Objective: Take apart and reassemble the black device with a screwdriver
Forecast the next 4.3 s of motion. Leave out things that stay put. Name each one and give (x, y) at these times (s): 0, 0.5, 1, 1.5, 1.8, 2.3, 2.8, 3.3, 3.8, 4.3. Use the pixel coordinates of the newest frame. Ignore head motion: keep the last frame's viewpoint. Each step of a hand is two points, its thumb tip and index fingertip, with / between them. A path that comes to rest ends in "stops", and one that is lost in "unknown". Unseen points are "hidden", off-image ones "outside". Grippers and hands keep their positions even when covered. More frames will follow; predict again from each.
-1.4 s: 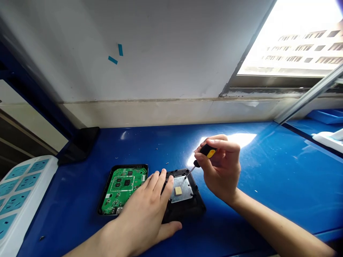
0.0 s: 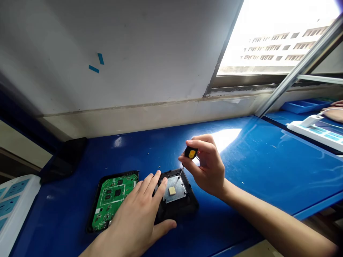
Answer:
right hand: (181, 157)/(186, 142) (191, 156)/(187, 142) (188, 150)/(188, 140) (187, 155)/(188, 144) (191, 149)/(190, 141) (189, 154)/(193, 146) (198, 146)/(192, 142) (197, 148)/(188, 141) (191, 151)/(188, 141) (193, 154)/(189, 144)

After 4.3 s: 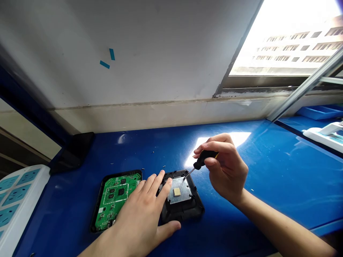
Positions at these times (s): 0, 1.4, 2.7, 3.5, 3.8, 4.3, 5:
black and yellow screwdriver: (199, 163) (199, 162) (201, 158) (202, 163) (202, 155) (192, 161) (197, 164)
small black screw: hidden (185, 178) (185, 178) (185, 179) (180, 168) (176, 169) hidden
right hand: (204, 156)/(201, 146) (208, 155)/(206, 139) (208, 151)/(203, 140) (210, 160)/(204, 145) (208, 154)/(215, 138) (196, 162)/(195, 151) (203, 161)/(206, 147)

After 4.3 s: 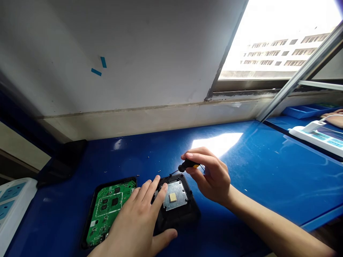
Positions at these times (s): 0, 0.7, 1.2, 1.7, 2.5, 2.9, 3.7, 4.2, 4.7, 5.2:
black and yellow screwdriver: (184, 166) (189, 169) (196, 174) (196, 175) (197, 180) (195, 178) (195, 179) (193, 180) (193, 179) (195, 187)
right hand: (188, 166)/(185, 156) (195, 165)/(196, 152) (200, 166)/(196, 151) (199, 169)/(196, 153) (204, 174)/(195, 159) (203, 173)/(197, 158) (203, 176)/(193, 162) (206, 177)/(193, 167) (202, 174)/(194, 165) (200, 203)/(192, 175)

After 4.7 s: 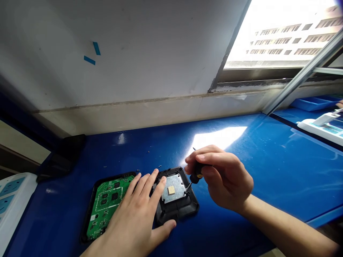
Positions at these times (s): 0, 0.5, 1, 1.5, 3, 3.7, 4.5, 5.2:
black and yellow screwdriver: (196, 176) (198, 185) (199, 185) (201, 185) (201, 183) (200, 178) (200, 176) (199, 175)
right hand: (206, 170)/(197, 160) (203, 202)/(194, 172) (216, 212)/(195, 176) (226, 197)/(196, 177) (208, 199)/(197, 170) (208, 167)/(198, 157) (217, 165)/(199, 157) (216, 165)/(201, 155)

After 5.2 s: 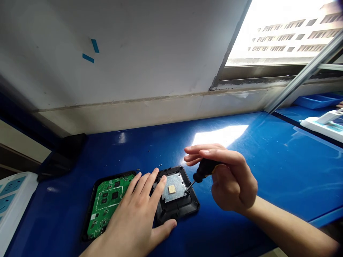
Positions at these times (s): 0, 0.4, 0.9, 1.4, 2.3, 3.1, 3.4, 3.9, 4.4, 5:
black and yellow screwdriver: (200, 175) (199, 174) (200, 173) (200, 170) (203, 165) (202, 168) (202, 168) (200, 172) (205, 172) (205, 170)
right hand: (218, 165)/(202, 154) (195, 173)/(198, 153) (202, 169)/(199, 148) (204, 167)/(199, 145) (212, 153)/(211, 142) (211, 157)/(209, 145) (213, 156)/(209, 146) (211, 163)/(205, 150) (219, 158)/(208, 152) (212, 158)/(202, 145)

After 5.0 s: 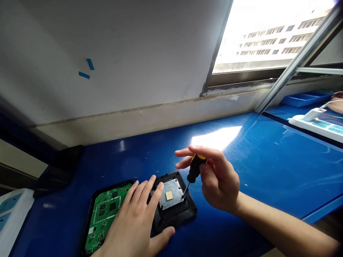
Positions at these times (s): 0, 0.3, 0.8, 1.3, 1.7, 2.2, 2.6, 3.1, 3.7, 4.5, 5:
black and yellow screwdriver: (193, 174) (192, 180) (189, 164) (182, 168) (187, 169) (175, 179) (171, 179) (171, 182) (150, 183) (149, 189) (148, 193)
small black screw: (183, 197) (183, 197) (174, 174) (159, 172) (159, 172) (159, 172) (159, 172) (159, 172) hidden hidden hidden
left hand: (167, 224)/(164, 185) (168, 224)/(164, 185) (168, 224)/(163, 185) (167, 224)/(164, 186) (169, 224)/(163, 185) (168, 226)/(159, 182) (169, 227)/(160, 182) (169, 226)/(160, 181) (171, 226)/(161, 186) (170, 226)/(162, 193) (171, 227)/(163, 191)
right hand: (200, 163)/(189, 152) (195, 184)/(187, 164) (197, 160)/(196, 152) (187, 166)/(183, 160) (196, 164)/(193, 155) (191, 173)/(192, 163) (187, 174)/(187, 166) (187, 179)/(189, 170) (159, 175)/(149, 170) (151, 178)/(152, 171) (161, 176)/(149, 176)

